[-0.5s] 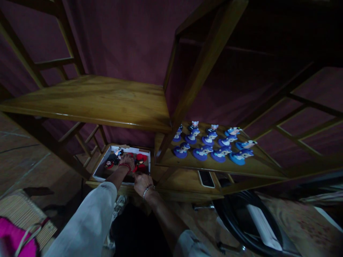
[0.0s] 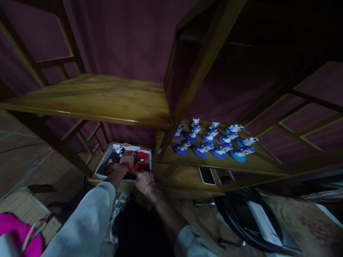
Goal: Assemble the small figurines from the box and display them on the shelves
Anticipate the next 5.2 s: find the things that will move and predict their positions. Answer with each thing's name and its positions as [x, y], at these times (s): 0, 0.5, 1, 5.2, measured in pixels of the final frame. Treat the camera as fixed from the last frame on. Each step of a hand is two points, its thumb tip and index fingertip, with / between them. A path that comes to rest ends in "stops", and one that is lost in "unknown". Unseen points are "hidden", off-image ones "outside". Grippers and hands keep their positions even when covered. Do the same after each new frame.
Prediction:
round light blue base: hidden [127, 163] [127, 163] [134, 170]
left hand: [134, 162]/[135, 155] [125, 161]/[128, 159] [122, 162]/[125, 160] [130, 164]/[133, 163]

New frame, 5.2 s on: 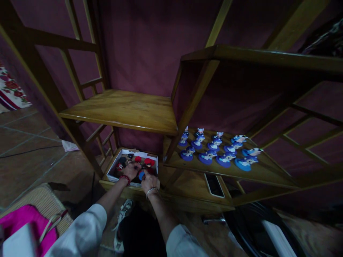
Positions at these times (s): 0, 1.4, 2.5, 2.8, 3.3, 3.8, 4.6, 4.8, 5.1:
left hand: [138, 168]/[141, 168] [139, 175]/[141, 166] [143, 176]/[143, 169] [143, 176]/[142, 168] [142, 175]/[141, 166] [144, 176]/[143, 168] [143, 177]/[145, 168] [144, 178]/[146, 168] [144, 180]/[145, 168]
right hand: [145, 177]/[142, 173] [144, 169]/[145, 171] [147, 168]/[147, 169] [147, 168]/[147, 170] [147, 169]/[147, 169] [146, 170]/[147, 169] [146, 170]/[146, 168] [146, 171]/[148, 167] [147, 173]/[147, 167]

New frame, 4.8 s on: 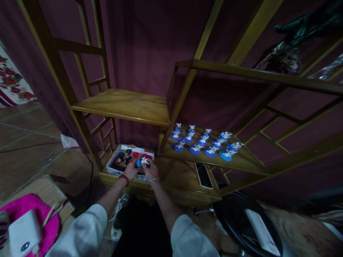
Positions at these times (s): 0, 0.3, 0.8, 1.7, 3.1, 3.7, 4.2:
small white and blue figurine: [145, 162] [145, 162] [143, 164] [141, 172] [154, 181] [149, 183] [150, 187]
round light blue base: [139, 163] [139, 164] [136, 166] [131, 179] [143, 191] [140, 191] [143, 195]
left hand: [142, 169]/[143, 160] [142, 170]/[142, 160] [140, 172]/[138, 160] [130, 189]/[131, 167] [141, 197]/[141, 181] [138, 197]/[140, 183] [139, 199]/[145, 185]
right hand: [144, 163]/[145, 159] [144, 164]/[145, 160] [143, 167]/[145, 160] [140, 178]/[141, 167] [154, 190]/[153, 170] [151, 192]/[148, 174] [152, 197]/[146, 178]

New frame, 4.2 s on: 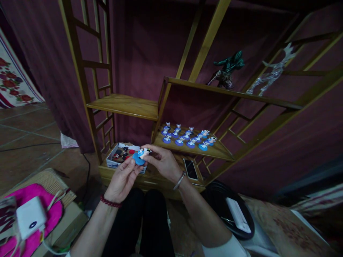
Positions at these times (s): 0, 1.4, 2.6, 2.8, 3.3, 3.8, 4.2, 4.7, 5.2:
small white and blue figurine: [144, 153] [143, 156] [148, 152] [148, 152] [148, 153] [148, 155] [149, 159] [149, 162] [147, 161]
round light blue base: [139, 159] [142, 162] [144, 159] [144, 160] [143, 160] [144, 161] [147, 165] [148, 168] [146, 168]
left hand: [136, 160]/[140, 155] [139, 162]/[142, 158] [143, 162]/[144, 153] [142, 162]/[144, 153] [142, 163]/[143, 154] [144, 164]/[144, 156] [146, 166]/[149, 160] [147, 168]/[150, 161] [144, 167]/[147, 160]
right hand: [145, 157]/[141, 149] [145, 160]/[139, 151] [149, 156]/[145, 148] [149, 156]/[145, 147] [149, 157]/[146, 148] [149, 159]/[146, 151] [150, 162]/[146, 156] [151, 164]/[144, 157] [150, 164]/[142, 156]

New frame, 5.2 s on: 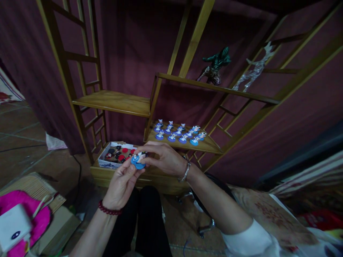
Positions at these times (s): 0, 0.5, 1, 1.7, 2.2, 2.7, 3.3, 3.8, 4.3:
small white and blue figurine: [139, 157] [138, 158] [138, 155] [136, 159] [139, 156] [137, 155] [139, 158] [141, 164] [145, 162]
left hand: [136, 164]/[139, 156] [135, 165]/[138, 157] [135, 165]/[137, 153] [135, 166]/[136, 157] [135, 163]/[136, 155] [134, 163]/[135, 155] [137, 164]/[139, 158] [140, 168]/[143, 164] [143, 167]/[145, 163]
right hand: [142, 160]/[133, 152] [139, 161]/[134, 152] [137, 160]/[135, 151] [138, 161]/[132, 153] [140, 159]/[134, 148] [137, 161]/[133, 150] [139, 163]/[136, 157] [141, 168]/[138, 162] [145, 166]/[141, 156]

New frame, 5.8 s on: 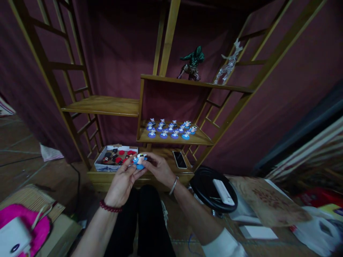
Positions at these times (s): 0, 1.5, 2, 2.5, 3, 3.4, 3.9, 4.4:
small white and blue figurine: [140, 158] [142, 160] [142, 160] [140, 160] [147, 160] [151, 154] [152, 155] [154, 156]
round light blue base: [139, 166] [141, 167] [140, 166] [139, 166] [146, 166] [151, 161] [151, 160] [154, 161]
left hand: [138, 165]/[138, 155] [139, 164]/[138, 154] [139, 163]/[138, 155] [140, 164]/[140, 159] [147, 164]/[146, 156] [151, 160]/[149, 152] [152, 159]/[151, 154] [156, 160]/[153, 155]
right hand: [143, 163]/[139, 156] [143, 165]/[139, 158] [142, 164]/[138, 158] [140, 163]/[136, 158] [147, 163]/[142, 158] [153, 162]/[150, 151] [153, 163]/[151, 152] [155, 160]/[152, 156]

